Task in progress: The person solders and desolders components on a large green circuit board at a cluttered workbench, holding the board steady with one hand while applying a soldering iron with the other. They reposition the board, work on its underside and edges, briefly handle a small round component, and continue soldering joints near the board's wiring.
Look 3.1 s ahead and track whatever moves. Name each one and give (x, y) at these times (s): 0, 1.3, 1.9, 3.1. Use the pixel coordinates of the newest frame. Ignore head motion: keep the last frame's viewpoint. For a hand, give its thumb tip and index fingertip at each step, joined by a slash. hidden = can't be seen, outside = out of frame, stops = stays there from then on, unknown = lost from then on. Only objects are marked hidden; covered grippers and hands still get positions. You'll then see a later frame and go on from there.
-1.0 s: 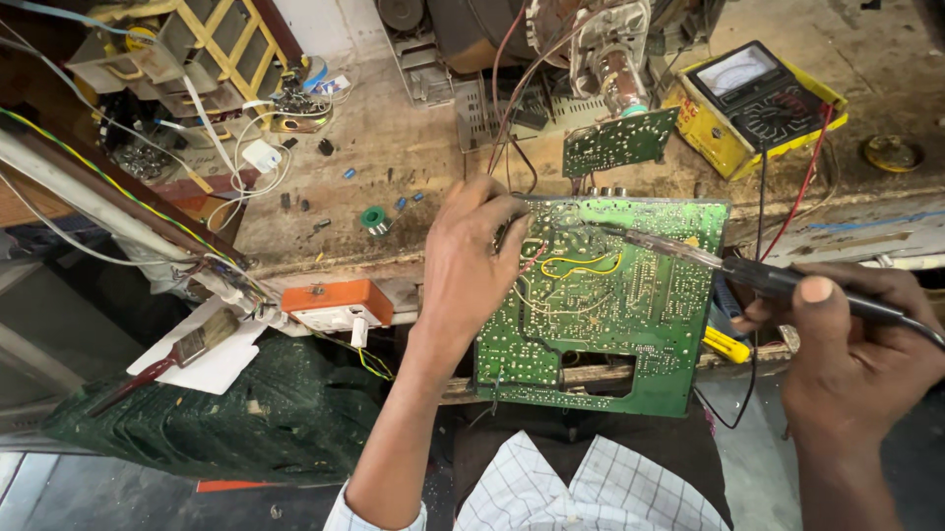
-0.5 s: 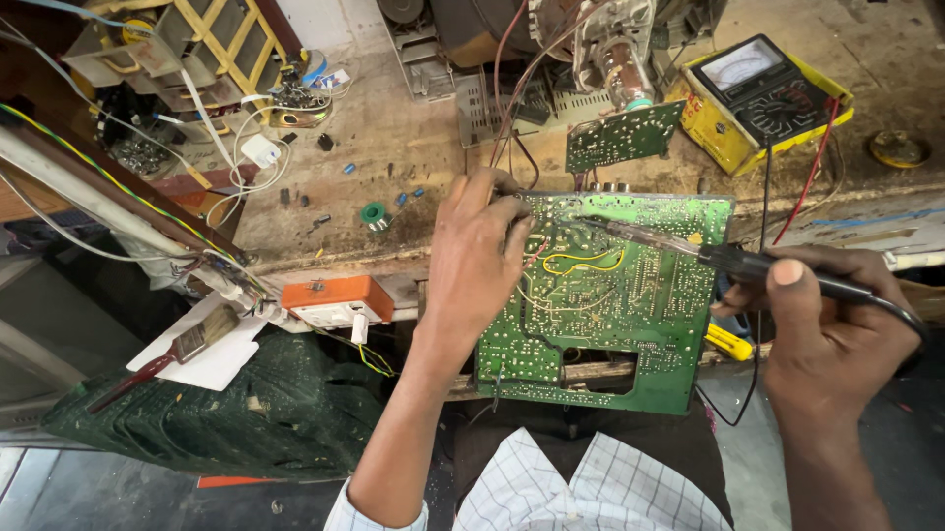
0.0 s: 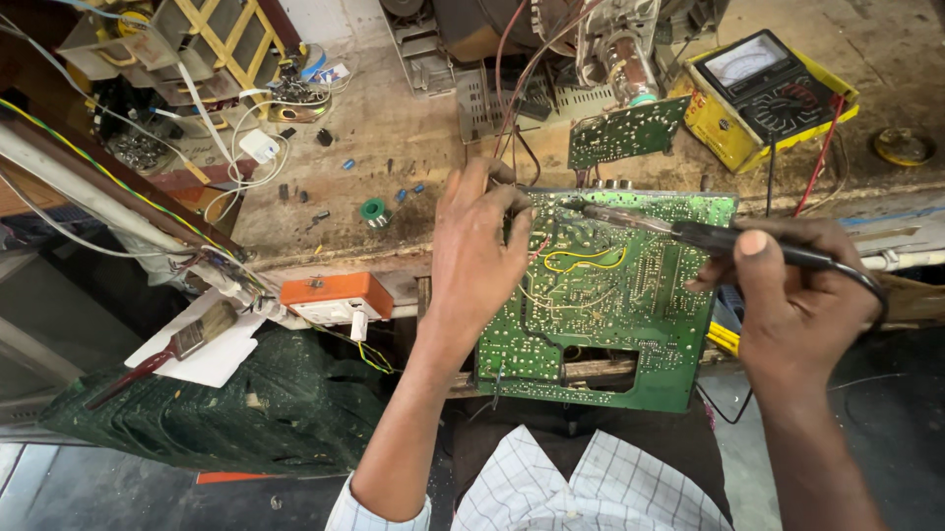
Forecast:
soldering iron with black handle: (709, 239) (692, 229) (677, 248) (682, 246)
right hand: (758, 235)/(753, 240) (734, 224)/(734, 233) (709, 251)/(711, 259) (727, 248)/(732, 241)

